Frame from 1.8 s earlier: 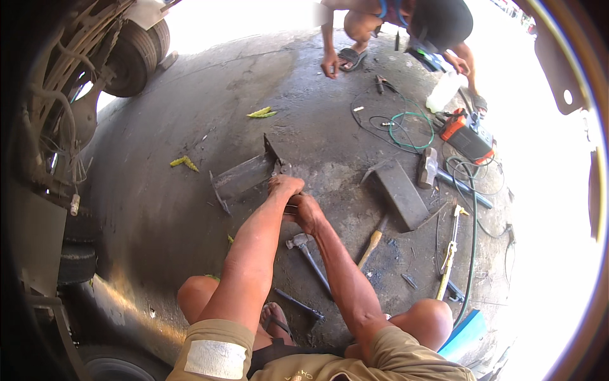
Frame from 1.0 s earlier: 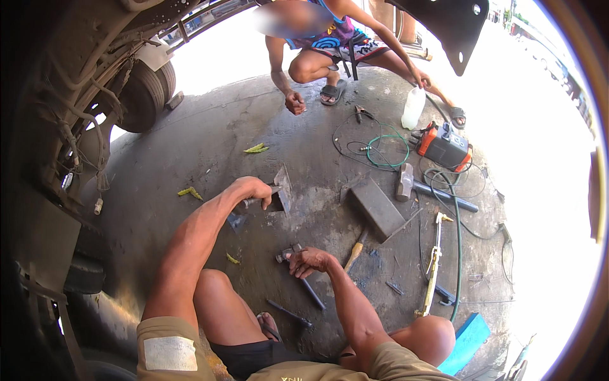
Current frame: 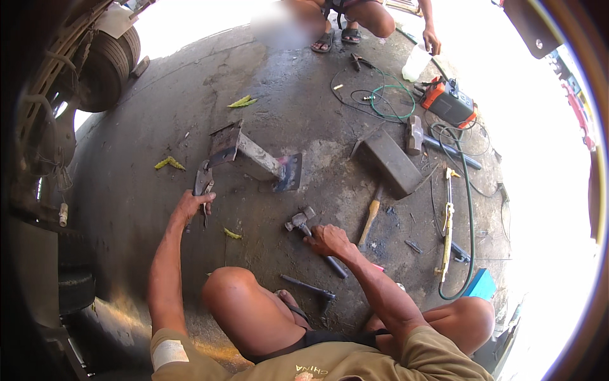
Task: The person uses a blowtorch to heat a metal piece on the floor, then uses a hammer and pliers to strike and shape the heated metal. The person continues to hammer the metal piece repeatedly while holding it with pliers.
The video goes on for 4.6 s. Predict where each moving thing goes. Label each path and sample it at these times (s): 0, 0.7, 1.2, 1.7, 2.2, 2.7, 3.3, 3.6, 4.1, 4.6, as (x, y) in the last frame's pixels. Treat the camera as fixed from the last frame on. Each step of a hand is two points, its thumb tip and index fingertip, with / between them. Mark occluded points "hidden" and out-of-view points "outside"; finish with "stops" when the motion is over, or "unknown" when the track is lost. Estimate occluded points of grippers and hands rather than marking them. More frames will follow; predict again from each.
welded steel bracket: (253, 155) (262, 165) (258, 165) (255, 168) (259, 166) (260, 166) (264, 166) (265, 166) (262, 166) (259, 164)
locking pliers: (203, 188) (207, 156) (207, 159) (203, 161) (207, 158) (207, 159) (213, 160) (215, 160) (210, 160) (209, 157)
metal-handled ball-peen hammer: (314, 240) (304, 242) (320, 203) (306, 166) (306, 171) (333, 190) (322, 174) (301, 182) (321, 169) (312, 178)
left hand: (212, 195)/(209, 200) (211, 173)/(200, 171) (214, 173)/(205, 172) (209, 171)/(202, 165) (213, 169)/(202, 167) (215, 173)/(202, 173) (217, 174)/(207, 172) (218, 174)/(207, 173) (216, 172)/(206, 174) (216, 169)/(205, 170)
right hand: (304, 242)/(315, 237) (305, 255)/(307, 256) (315, 222)/(318, 225) (306, 189)/(309, 191) (308, 193)/(315, 199) (328, 204)/(325, 206) (322, 197)/(325, 199) (300, 202)/(306, 207) (317, 193)/(318, 200) (317, 194)/(318, 209)

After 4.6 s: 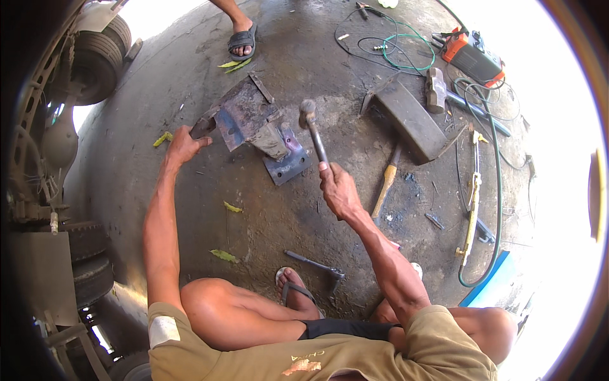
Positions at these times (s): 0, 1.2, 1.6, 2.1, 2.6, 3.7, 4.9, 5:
locking pliers: (202, 128) (212, 123) (211, 129) (210, 130) (211, 134) stops
metal-handled ball-peen hammer: (317, 142) (505, 166) (338, 157) (306, 165) (567, 141) (323, 157) (322, 149) (301, 162)
left hand: (210, 140)/(200, 142) (219, 139)/(206, 141) (219, 144)/(206, 151) (221, 145)/(209, 155) (220, 150)/(209, 161) (223, 151)/(212, 161) (221, 154)/(210, 167) (221, 154)/(209, 167)
right hand: (322, 162)/(325, 178) (402, 150)/(392, 138) (336, 181)/(339, 192) (314, 186)/(323, 193) (436, 138)/(404, 94) (326, 185)/(332, 196) (331, 160)/(329, 162) (322, 170)/(323, 175)

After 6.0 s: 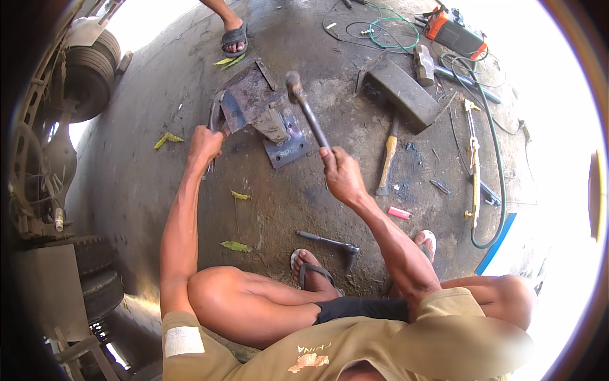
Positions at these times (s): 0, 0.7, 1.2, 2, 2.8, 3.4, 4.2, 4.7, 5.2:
welded steel bracket: (263, 112) (263, 114) (266, 115) (255, 120) (250, 127) (253, 127) (248, 129) (249, 125) (255, 123)
locking pliers: (212, 122) (215, 124) (218, 123) (210, 133) (204, 143) (209, 143) (204, 148) (206, 143) (211, 141)
metal-handled ball-peen hammer: (310, 117) (313, 132) (455, 102) (511, 95) (503, 102) (464, 38) (491, 40) (311, 134) (308, 155)
left hand: (225, 132)/(215, 146) (227, 134)/(218, 148) (232, 134)/(222, 149) (221, 145)/(215, 159) (216, 151)/(214, 165) (217, 155)/(216, 168) (217, 156)/(215, 168) (219, 151)/(216, 164) (220, 152)/(217, 165)
right hand: (323, 149)/(327, 163) (319, 159)/(326, 168) (354, 126)/(352, 125) (404, 93)/(377, 83) (363, 112)/(347, 114) (402, 79)/(379, 94) (396, 67)/(384, 78) (327, 166)/(331, 181) (319, 171)/(323, 173)

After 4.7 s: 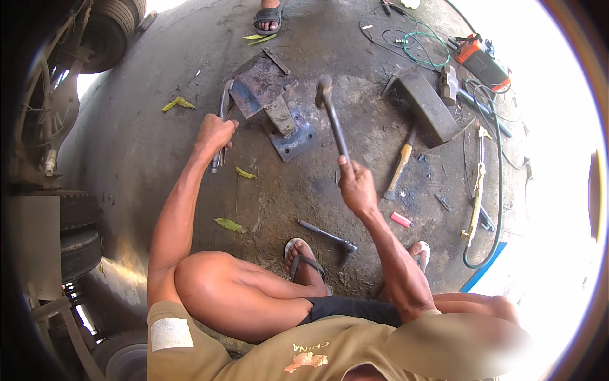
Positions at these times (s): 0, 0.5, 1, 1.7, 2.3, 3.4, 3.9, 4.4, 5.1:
welded steel bracket: (272, 101) (279, 100) (278, 107) (276, 109) (272, 114) (270, 114) (269, 118) (270, 119) (262, 118)
locking pliers: (224, 110) (230, 109) (229, 113) (227, 115) (223, 118) (222, 118) (221, 121) (220, 124) (216, 125)
metal-handled ball-peen hammer: (335, 123) (328, 143) (537, 84) (376, 78) (323, 124) (336, 130) (377, 108) (486, 40) (400, 54)
left hand: (235, 121)/(230, 134) (237, 122)/(231, 135) (238, 125)/(231, 138) (237, 127)/(230, 139) (228, 131)/(225, 140) (231, 131)/(224, 143) (236, 131)/(229, 144) (230, 136)/(223, 148) (227, 138)/(222, 149)
right hand: (346, 157)/(345, 174) (336, 161)/(337, 164) (521, 108)/(463, 103) (384, 133)/(370, 158) (331, 149)/(336, 171) (336, 154)/(339, 167) (353, 143)/(351, 138) (464, 87)/(417, 91) (397, 105)/(379, 126)

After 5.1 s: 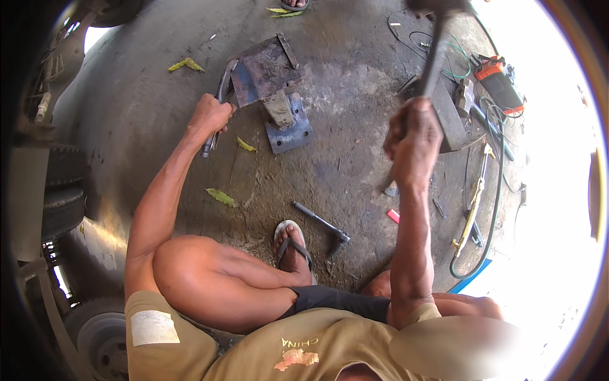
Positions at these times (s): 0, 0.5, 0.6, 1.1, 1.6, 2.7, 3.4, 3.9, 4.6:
welded steel bracket: (271, 92) (272, 92) (265, 91) (274, 93) (266, 93) (271, 94) (260, 94) (249, 95) (249, 96)
locking pliers: (223, 92) (221, 92) (213, 98) (221, 96) (216, 98) (220, 96) (209, 99) (200, 98) (203, 98)
metal-handled ball-peen hammer: (434, 55) (310, 124) (315, 123) (447, 98) (462, 45) (335, 108) (525, 86) (371, 66) (317, 88)
left hand: (232, 107)/(224, 118) (230, 108)/(223, 119) (227, 109)/(222, 121) (229, 110)/(222, 123) (228, 111)/(222, 123) (228, 111)/(224, 122) (220, 113)/(215, 125) (209, 112)/(206, 121) (212, 112)/(207, 123)
right hand: (421, 103)/(399, 120) (319, 151)/(325, 161) (327, 146)/(330, 159) (379, 123)/(370, 114) (448, 89)/(419, 98) (338, 141)/(341, 139) (434, 76)/(408, 65) (371, 106)/(359, 128) (324, 116)/(324, 139)

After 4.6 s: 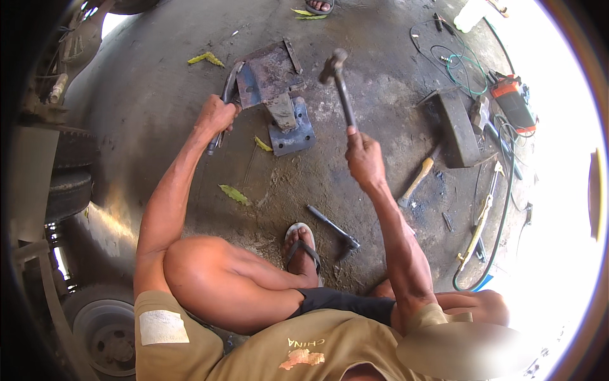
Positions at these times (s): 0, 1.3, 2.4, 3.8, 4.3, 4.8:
welded steel bracket: (274, 95) (272, 97) (281, 93) (286, 87) (284, 85) (295, 74)
locking pliers: (227, 93) (223, 95) (232, 90) (236, 93) (235, 92) (242, 83)
metal-handled ball-peen hammer: (344, 95) (313, 142) (375, 89) (314, 143) (540, 109) (362, 104)
left hand: (235, 108)/(229, 118) (230, 109)/(225, 119) (237, 105)/(233, 117) (239, 105)/(235, 116) (245, 103)/(240, 115) (243, 97)/(236, 108)
right hand: (349, 124)/(346, 146) (323, 172)/(331, 182) (377, 147)/(367, 165) (330, 171)/(339, 188) (473, 101)/(433, 95) (368, 141)/(365, 164)

